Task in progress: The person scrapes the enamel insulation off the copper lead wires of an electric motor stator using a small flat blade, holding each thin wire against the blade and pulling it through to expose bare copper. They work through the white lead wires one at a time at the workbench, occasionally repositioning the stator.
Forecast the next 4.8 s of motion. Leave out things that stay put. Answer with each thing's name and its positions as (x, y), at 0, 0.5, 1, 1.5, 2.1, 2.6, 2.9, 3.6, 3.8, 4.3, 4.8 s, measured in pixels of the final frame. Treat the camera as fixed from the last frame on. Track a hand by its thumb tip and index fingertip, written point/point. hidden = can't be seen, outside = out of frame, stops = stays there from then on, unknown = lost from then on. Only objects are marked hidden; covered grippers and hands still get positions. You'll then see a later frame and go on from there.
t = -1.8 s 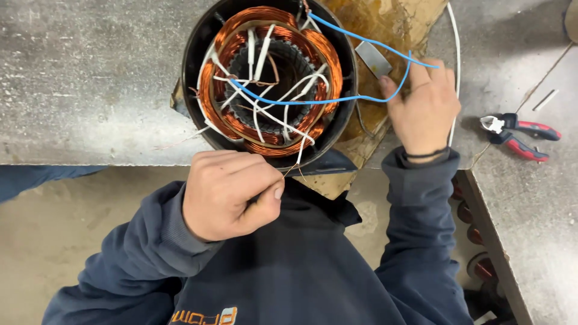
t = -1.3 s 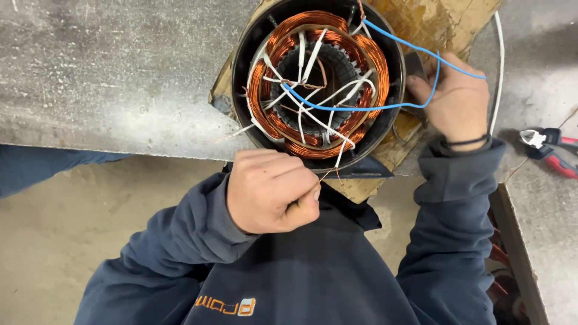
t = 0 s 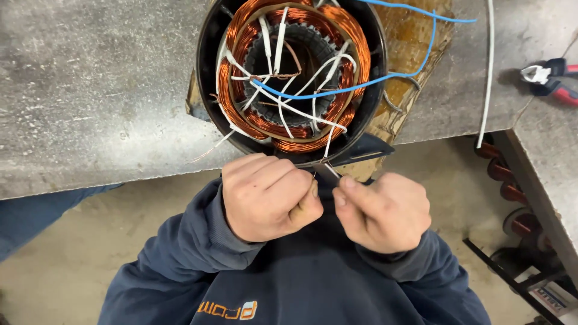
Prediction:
small flat metal blade: (336, 179) (334, 181) (334, 178) (335, 179) (336, 151) (331, 174) (337, 169) (370, 205) (350, 202) (354, 174) (331, 186)
left hand: (312, 181)/(297, 188) (319, 183)/(306, 184) (323, 185)/(312, 184) (325, 186)/(314, 186) (316, 181)/(310, 186) (321, 183)/(312, 186) (317, 181)/(312, 186) (324, 185)/(313, 191) (322, 184)/(309, 188) stops
right hand: (342, 180)/(352, 175) (346, 182)/(356, 173) (350, 189)/(350, 177) (355, 195)/(352, 178) (364, 180)/(360, 156) (365, 183)/(362, 164) (366, 201)/(359, 173) (375, 222)/(378, 189) (363, 212)/(371, 194) (365, 189)/(378, 180) (340, 197)/(348, 184)

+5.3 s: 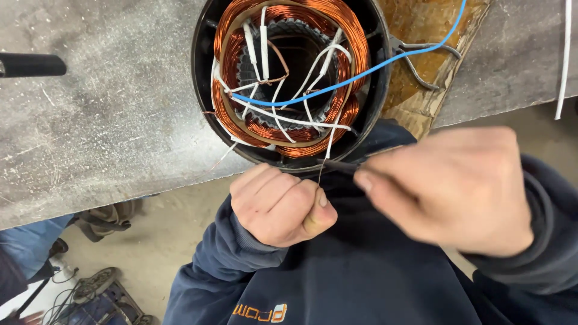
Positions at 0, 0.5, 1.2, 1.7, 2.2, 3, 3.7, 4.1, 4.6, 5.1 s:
small flat metal blade: (345, 168) (337, 186) (352, 165) (333, 170) (397, 210) (365, 276) (367, 178) (356, 178) (353, 200) (416, 153)
white-sleeved copper lead wire: (326, 159) (325, 161) (325, 159) (328, 157) (332, 155) (323, 154) (336, 157) (365, 154) (371, 152) (337, 166)
left hand: (323, 185)/(310, 191) (323, 186)/(309, 192) (315, 188)/(301, 191) (316, 191)/(303, 194) (313, 182)/(306, 186) (303, 170)/(295, 171) (326, 184)/(313, 193) (373, 185)/(353, 196) (340, 195)/(325, 204) (344, 204)/(325, 200)
right hand: (365, 173)/(380, 171) (364, 184)/(377, 175) (352, 177)/(373, 153) (350, 184)/(351, 172) (424, 212)/(419, 180) (378, 290)/(367, 270) (374, 198)/(361, 179) (361, 185)/(353, 171) (374, 205)/(365, 195) (427, 158)/(460, 139)

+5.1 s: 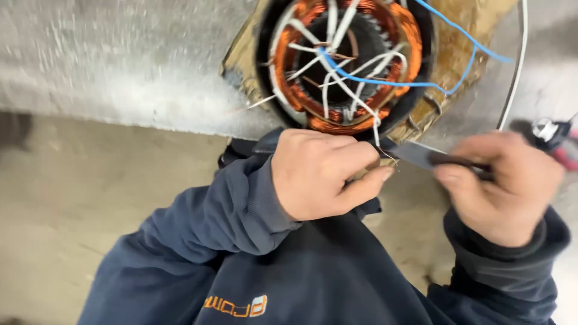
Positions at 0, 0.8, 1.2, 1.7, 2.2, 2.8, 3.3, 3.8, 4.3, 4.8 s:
small flat metal blade: (429, 158) (363, 133) (366, 130) (339, 136) (340, 148) (353, 133) (353, 131) (366, 134) (367, 166) (371, 167)
white-sleeved copper lead wire: (377, 145) (370, 124) (372, 117) (363, 127) (364, 132) (368, 123) (365, 132) (370, 135) (365, 142) (355, 148)
left hand: (388, 176)/(364, 170) (338, 171)/(330, 175) (360, 155)/(368, 177) (334, 165)/(325, 169) (342, 169)/(322, 167) (344, 166)/(329, 168) (345, 161)/(328, 171) (356, 164)/(334, 171) (358, 166)/(336, 174) (357, 173)/(347, 175)
right hand: (441, 163)/(467, 155) (382, 138)/(375, 127) (387, 131)/(378, 119) (362, 143)/(351, 127) (370, 162)/(353, 143) (371, 149)/(365, 137) (374, 151)/(365, 135) (395, 158)/(379, 134) (403, 177)/(392, 156) (391, 179)/(393, 159)

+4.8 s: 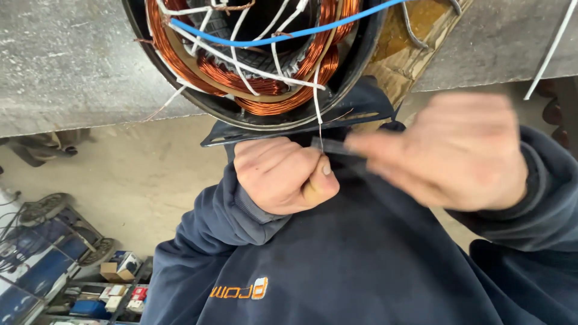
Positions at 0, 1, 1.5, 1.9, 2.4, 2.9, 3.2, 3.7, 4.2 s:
small flat metal blade: (338, 147) (378, 143) (356, 141) (358, 143) (364, 146) (362, 146) (356, 130) (341, 129) (331, 167)
white-sleeved copper lead wire: (320, 122) (332, 118) (335, 114) (327, 110) (325, 109) (321, 115) (316, 116) (309, 120) (310, 129)
left hand: (326, 156)/(313, 160) (336, 145)/(324, 145) (327, 135)/(316, 147) (320, 139)/(312, 149) (319, 139)/(308, 149) (314, 143)/(304, 153) (313, 150)/(304, 160) (310, 150)/(296, 164) (303, 155)/(290, 166)
right hand: (372, 154)/(361, 133) (379, 163)/(384, 126) (373, 163)/(376, 134) (369, 142)/(384, 134) (375, 154)/(387, 150) (377, 149)/(394, 146) (367, 142)/(401, 144) (355, 139)/(386, 140) (344, 183)/(356, 178)

